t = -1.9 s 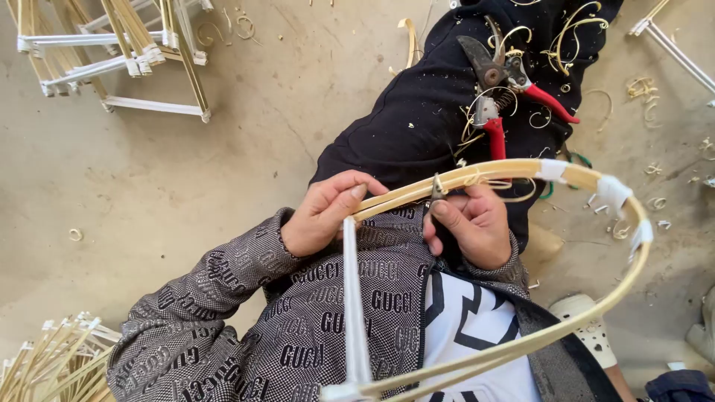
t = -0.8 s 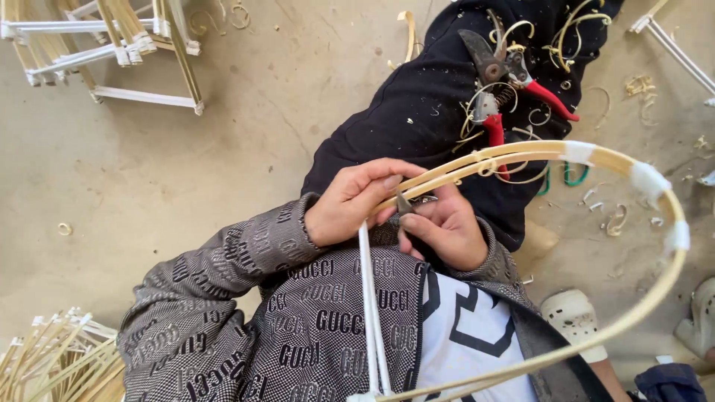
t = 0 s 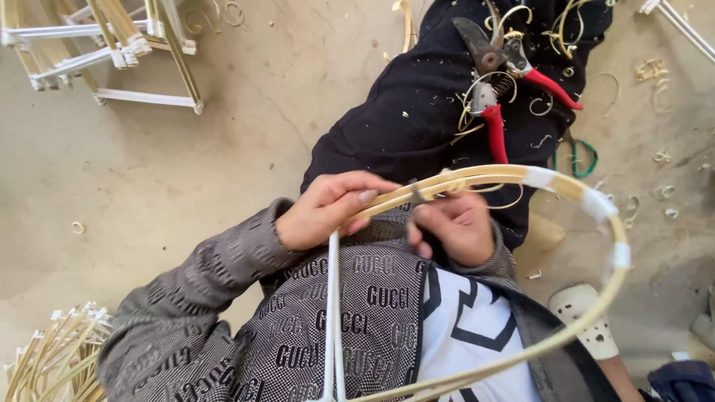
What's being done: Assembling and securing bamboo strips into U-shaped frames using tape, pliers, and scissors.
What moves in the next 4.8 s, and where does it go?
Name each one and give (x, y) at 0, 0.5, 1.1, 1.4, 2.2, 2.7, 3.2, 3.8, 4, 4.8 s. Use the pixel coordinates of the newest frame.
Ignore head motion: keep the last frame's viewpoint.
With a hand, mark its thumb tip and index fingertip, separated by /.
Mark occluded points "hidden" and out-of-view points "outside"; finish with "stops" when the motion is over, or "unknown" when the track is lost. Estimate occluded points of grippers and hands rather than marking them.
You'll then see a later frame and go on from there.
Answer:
U-shaped bamboo frame with white tape: (475, 279) (422, 284) (489, 272) (446, 280) (420, 285) (396, 290) (371, 245) (354, 261) (363, 245) (265, 81)
wooden-handled knife: (418, 201) (436, 190) (398, 210) (426, 195) (418, 202) (417, 212) (411, 187) (411, 197) (410, 191) (429, 208)
left hand: (371, 195)/(396, 192) (328, 216)/(350, 209) (379, 192)/(403, 185) (347, 211)/(372, 202) (347, 237)/(369, 230) (328, 252)/(349, 244) (381, 192)/(395, 185) (383, 195)/(391, 201) (393, 182)/(405, 166) (395, 131)/(422, 111)
right hand: (414, 218)/(408, 203) (437, 204)/(433, 187) (405, 221)/(399, 193) (430, 199)/(421, 196) (416, 218)/(406, 209) (425, 214)/(414, 204) (418, 193)/(401, 185) (414, 197)/(401, 186) (420, 204)/(426, 168) (442, 106)/(455, 76)

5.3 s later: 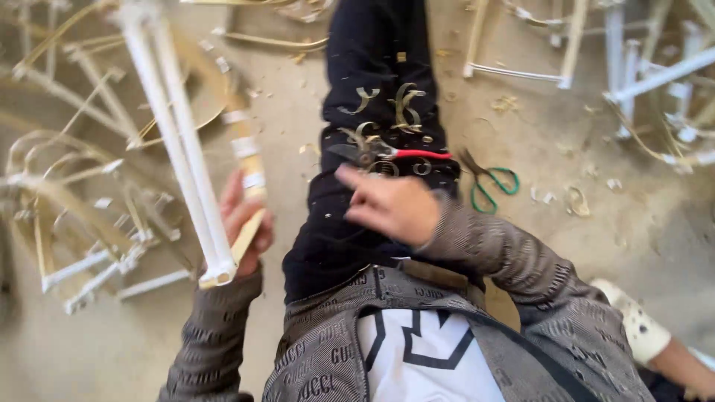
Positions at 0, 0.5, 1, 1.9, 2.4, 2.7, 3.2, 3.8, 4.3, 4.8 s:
U-shaped bamboo frame with white tape: (201, 145) (425, 111) (422, 72) hidden hidden hidden hidden hidden hidden hidden
U-shaped bamboo frame with white tape: (168, 95) (168, 95) (168, 95) (130, 79) (313, 112) (325, 145) (289, 233) (303, 302) (317, 309) (314, 305)
red-handled pruning shears: (382, 156) (382, 156) (382, 156) (382, 156) (382, 156) (382, 156) (388, 177) (459, 162) (402, 212) (402, 227)
left hand: (244, 201)/(237, 176) (308, 195)/(331, 167) (302, 186)/(312, 177) (195, 117)/(200, 106) (291, 209)/(300, 195) (254, 133)/(240, 94) (267, 152)/(278, 124) (328, 202)/(340, 185) (348, 211)/(360, 190) (358, 224)/(373, 205)
right hand: (353, 216)/(342, 168) (382, 94)/(372, 95) (389, 117)/(370, 123) (410, 137)/(401, 119) (408, 148)/(381, 143) (384, 229)/(360, 228) (368, 228)/(368, 167) (415, 190)/(431, 122) (415, 221)/(401, 163) (409, 226)/(393, 173)

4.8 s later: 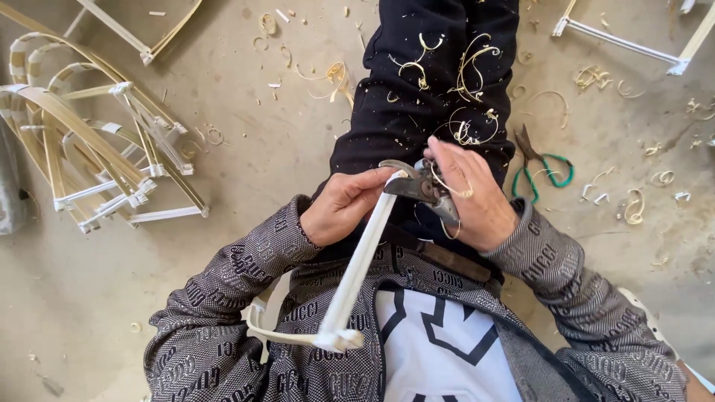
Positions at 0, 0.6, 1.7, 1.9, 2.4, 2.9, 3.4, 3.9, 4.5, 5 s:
U-shaped bamboo frame with white tape: (324, 274) (323, 262) (339, 293) (349, 303) (354, 283) (349, 299) (358, 292) (334, 307) (241, 192) (352, 171)
red-handled pruning shears: (430, 190) (473, 125) (602, 161) (443, 177) (482, 158) (444, 200) (444, 207) (442, 173) (427, 139) (446, 126)
left hand: (383, 189)/(403, 171) (319, 159)/(340, 129) (381, 178)/(398, 160) (374, 184)/(395, 164) (385, 176)/(404, 157) (395, 204)/(416, 184) (391, 210)/(412, 191) (383, 214)/(403, 198) (277, 129)/(284, 102) (277, 138)/(263, 100)
right hand: (440, 199)/(434, 137) (445, 139)/(456, 127) (494, 158)/(534, 128) (452, 177)/(458, 136) (472, 172)/(484, 119) (446, 204)/(441, 144) (445, 219)/(444, 185) (440, 182)/(448, 169) (412, 205)/(424, 143) (408, 244)/(400, 220)

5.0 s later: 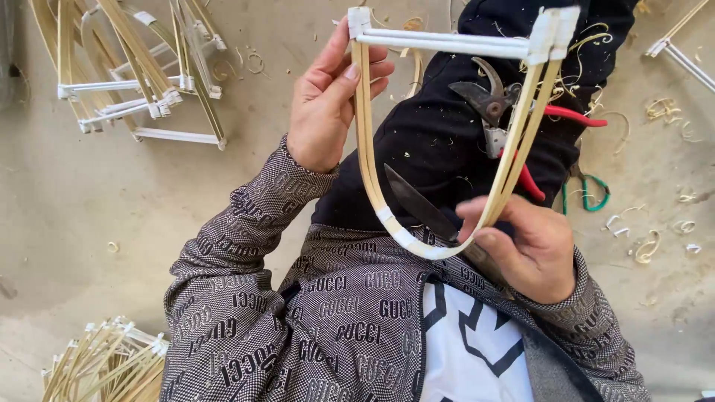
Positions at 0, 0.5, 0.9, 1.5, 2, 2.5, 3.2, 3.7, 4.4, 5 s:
U-shaped bamboo frame with white tape: (447, 128) (426, 94) (330, 44) (394, 95) (437, 135) (436, 144) (432, 143) (474, 167) (517, 87) (497, 95)
grey work glove with green cuff: hidden hidden (549, 196) (573, 189) (522, 119) (505, 70) (465, 127) (441, 160) (589, 140) (521, 95)
left hand: (354, 68)/(349, 18) (406, 85)/(418, 75) (359, 57)/(371, 50) (404, 103)/(423, 101) (409, 132)/(428, 126) (412, 140)/(431, 132) (413, 144)/(431, 134) (419, 131)/(443, 130) (458, 144)/(460, 90) (448, 162)/(449, 115)
right hand: (482, 226)/(471, 198) (601, 219)/(590, 198) (599, 245)/(601, 243) (578, 194)/(593, 182) (517, 109)/(553, 91) (505, 92)/(525, 74) (489, 124)/(498, 98) (447, 163)/(447, 155) (593, 126)/(612, 115) (497, 109)/(499, 84)

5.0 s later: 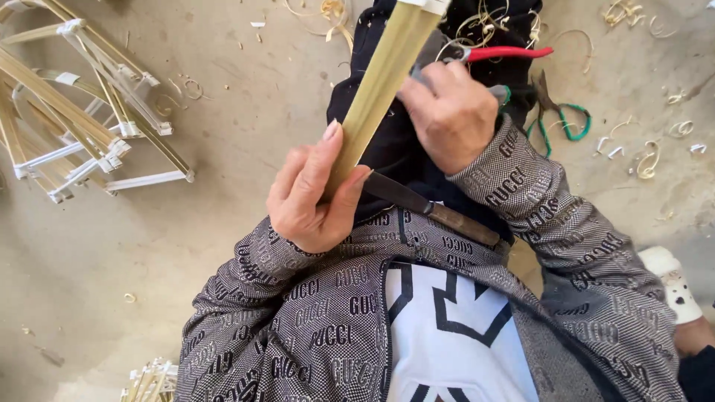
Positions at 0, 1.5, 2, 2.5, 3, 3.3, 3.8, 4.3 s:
U-shaped bamboo frame with white tape: (380, 89) (387, 93) (419, 85) (503, 174) (506, 143) (504, 134) (493, 114) (566, 123)
grey work glove with green cuff: (430, 69) hidden (457, 136) (388, 188) (398, 181) (416, 138) (434, 115) (454, 90)
left hand: (360, 168)/(331, 127) (346, 193)/(309, 175) (237, 100)/(227, 53) (367, 118)/(379, 72) (354, 101)/(365, 55) (339, 107)/(340, 50) (395, 229)/(346, 212) (446, 243)/(449, 246)
right hand: (409, 91)/(399, 67) (400, 124)/(384, 104) (463, 151)/(467, 121) (367, 191)/(372, 183) (384, 218)/(361, 161) (390, 147)/(389, 141) (419, 115)/(408, 111) (416, 102)/(418, 106)

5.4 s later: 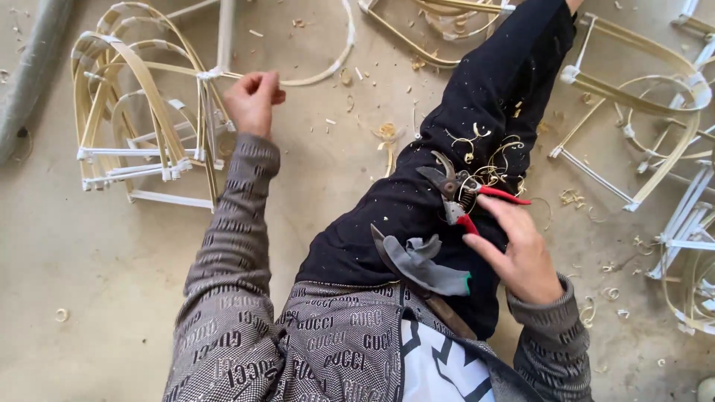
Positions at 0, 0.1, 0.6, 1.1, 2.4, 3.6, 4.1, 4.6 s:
U-shaped bamboo frame with white tape: (285, 33) (316, 64) (343, 213) (395, 300) (435, 254) (368, 274) (379, 288) (382, 296)
red-handled pruning shears: (460, 197) (460, 197) (473, 197) (491, 223) (506, 211) (547, 227) (599, 247) (504, 276)
left hand: (270, 73)/(274, 79) (282, 103)/(280, 95) (364, 195)/(377, 163) (441, 228)/(457, 214) (407, 315)/(442, 297) (423, 203)/(444, 191) (436, 219)/(452, 215) (444, 228)/(455, 228)
right hand: (466, 243)/(478, 200) (467, 233)/(484, 190) (472, 224)/(492, 181) (483, 235)/(504, 209) (468, 226)/(476, 193) (527, 227)/(552, 197) (549, 239)/(584, 212) (486, 266)/(493, 244)

